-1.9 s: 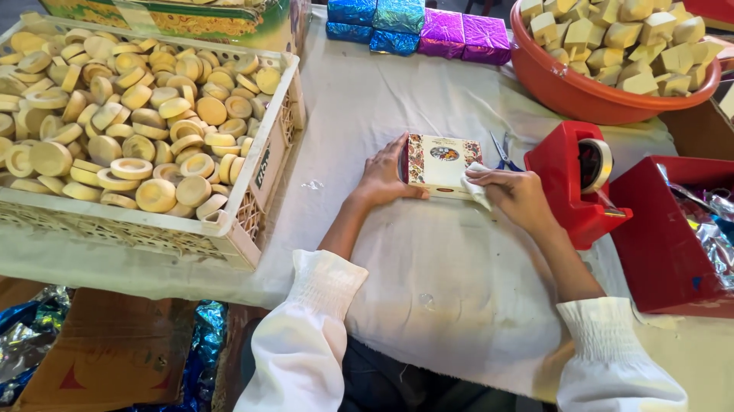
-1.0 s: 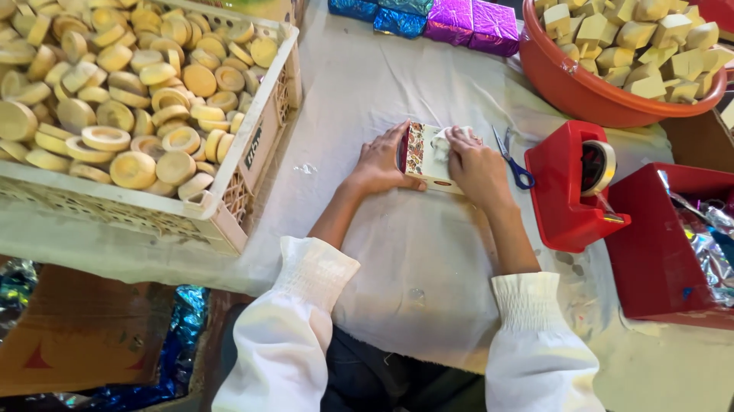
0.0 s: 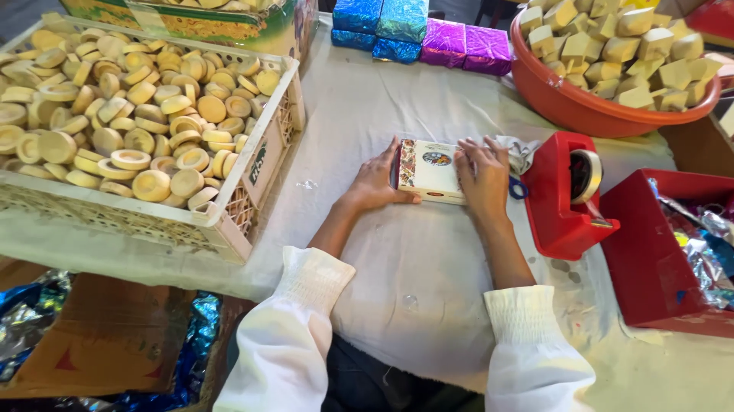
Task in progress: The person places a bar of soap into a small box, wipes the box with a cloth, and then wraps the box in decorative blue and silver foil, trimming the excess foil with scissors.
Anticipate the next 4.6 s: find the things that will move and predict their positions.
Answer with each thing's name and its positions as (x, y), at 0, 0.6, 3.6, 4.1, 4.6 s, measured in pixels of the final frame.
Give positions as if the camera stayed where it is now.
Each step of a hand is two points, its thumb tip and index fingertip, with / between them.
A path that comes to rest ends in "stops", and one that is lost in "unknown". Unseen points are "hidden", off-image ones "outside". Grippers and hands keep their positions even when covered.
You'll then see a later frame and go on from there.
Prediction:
left hand: (416, 206)/(391, 136) (336, 407)/(350, 386) unknown

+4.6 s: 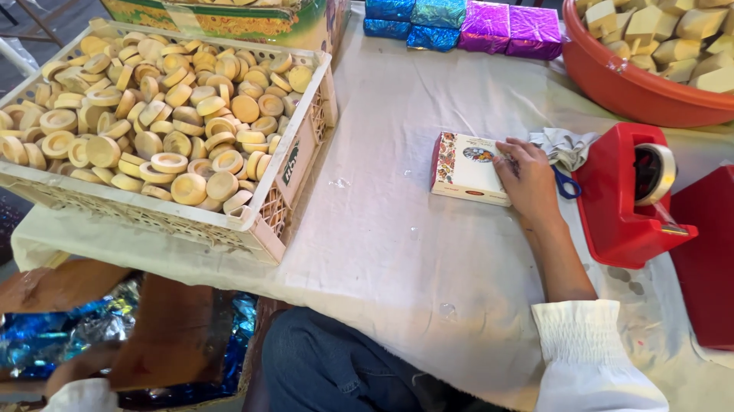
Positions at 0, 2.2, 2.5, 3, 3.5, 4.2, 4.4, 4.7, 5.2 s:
blue and silver foil sheet: (52, 341) hidden hidden (161, 310) (213, 256) (485, 129) (500, 127) (480, 99) (476, 90)
right hand: (496, 160)/(499, 144) (491, 161)/(494, 146) (489, 160)/(493, 144) (212, 336)/(190, 273) (264, 231)/(255, 220) (491, 118)/(484, 107) (530, 117)/(528, 103) (502, 131)/(524, 104) (488, 139)/(505, 109)

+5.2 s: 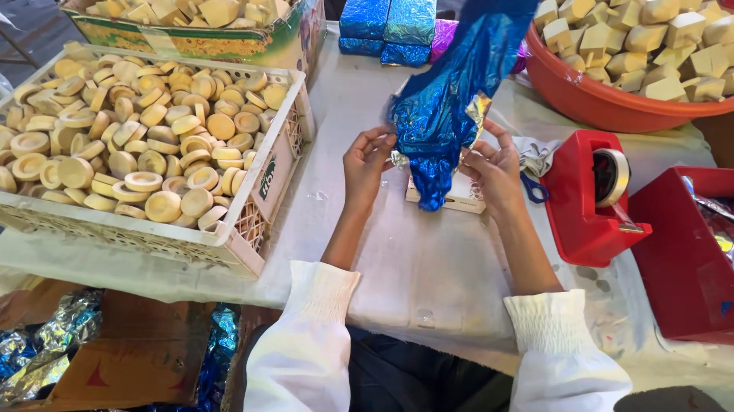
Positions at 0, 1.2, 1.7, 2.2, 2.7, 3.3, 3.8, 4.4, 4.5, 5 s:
blue and silver foil sheet: (450, 105) (430, 138) (441, 158) (434, 184) (441, 206) (433, 209) (432, 202) (445, 157) (448, 157) (463, 137)
left hand: (395, 140)/(391, 133) (399, 144)/(377, 114) (414, 156)/(399, 139) (388, 140)/(385, 139) (414, 161)/(413, 155) (389, 150)/(389, 142) (378, 154)/(375, 138) (406, 149)/(386, 124) (404, 151)/(391, 136) (426, 175)/(389, 138)
right hand: (464, 152)/(479, 122) (480, 157)/(494, 143) (480, 152)/(486, 145) (483, 157)/(490, 147) (469, 164)/(465, 148) (451, 172)/(451, 169) (456, 158)/(460, 158) (507, 132)/(503, 136) (512, 131)/(508, 136) (540, 128)/(536, 129)

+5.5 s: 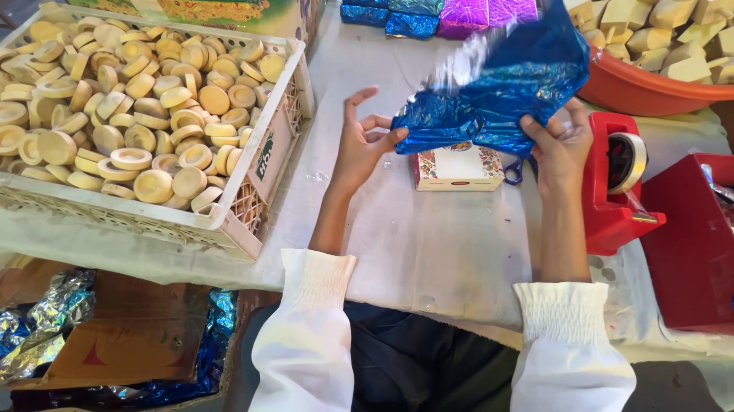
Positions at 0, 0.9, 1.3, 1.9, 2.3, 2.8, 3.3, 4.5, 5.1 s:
blue and silver foil sheet: (499, 92) (448, 98) (442, 109) (443, 114) (441, 114) (425, 113) (431, 107) (417, 127) (410, 132)
left hand: (406, 133)/(378, 92) (418, 157)/(388, 105) (419, 165)/(391, 108) (409, 161)/(378, 111) (428, 144)/(403, 109) (432, 145)/(432, 137) (428, 141)/(429, 135) stops
right hand: (515, 124)/(544, 95) (484, 150)/(496, 119) (490, 151)/(498, 123) (521, 127)/(526, 103) (522, 128)/(521, 105) (480, 129)/(478, 129) (467, 133)/(465, 130) (442, 146)/(447, 129) (436, 156)/(436, 147)

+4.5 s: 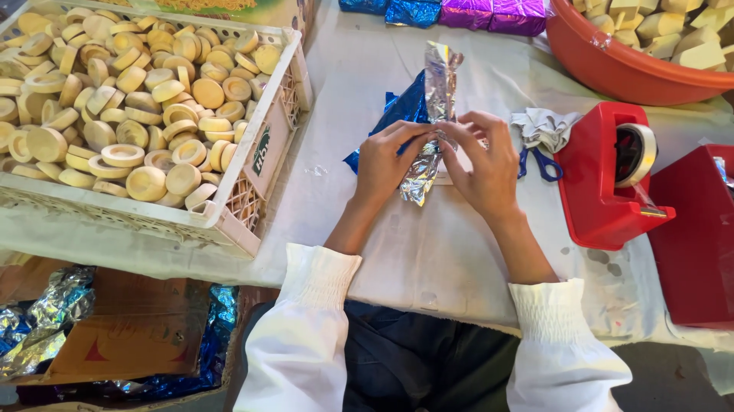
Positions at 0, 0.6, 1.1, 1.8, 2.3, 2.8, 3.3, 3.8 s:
blue and silver foil sheet: (419, 120) (412, 125) (396, 117) (398, 114) (387, 112) (385, 118) (400, 134) (404, 128)
left hand: (429, 135)/(429, 126) (431, 132)/(427, 127) (425, 130)/(422, 128) (426, 132)/(423, 128) (407, 122)/(402, 121) (393, 108)/(394, 109) (402, 116)/(400, 121) (424, 134)/(413, 129)
right hand: (445, 140)/(451, 121) (439, 151)/(439, 140) (429, 161)/(431, 150) (425, 164)/(429, 152) (420, 173)/(420, 165) (482, 129)/(487, 137) (449, 142)/(459, 142) (440, 149)/(450, 136)

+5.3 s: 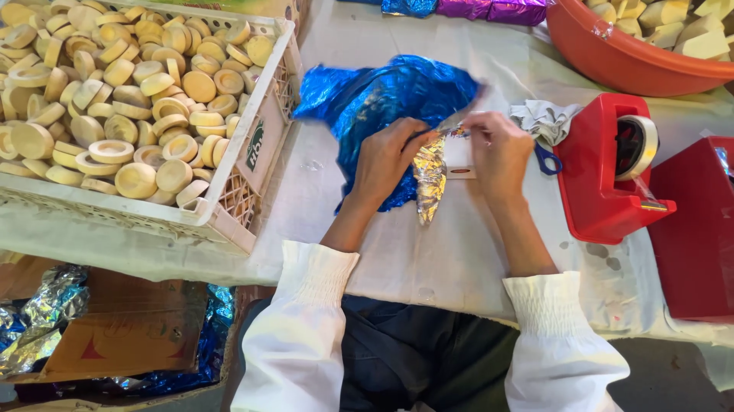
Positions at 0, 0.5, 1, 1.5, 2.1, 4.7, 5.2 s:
blue and silver foil sheet: (396, 117) (400, 122) (412, 113) (401, 115) (427, 105) (474, 90) (470, 89)
small silver foil scrap: hidden (482, 136) (452, 133) (430, 126) (233, 287) hidden hidden
left hand: (426, 131)/(419, 126) (436, 150)/(432, 142) (440, 145)/(444, 112) (424, 129)/(425, 120) (197, 288)/(203, 268) unknown
right hand: (481, 120)/(478, 118) (484, 136)/(485, 127) (457, 133)/(461, 127) (443, 139)/(437, 124) (437, 139)/(448, 132) (548, 118)/(533, 113) (550, 117)/(532, 112)

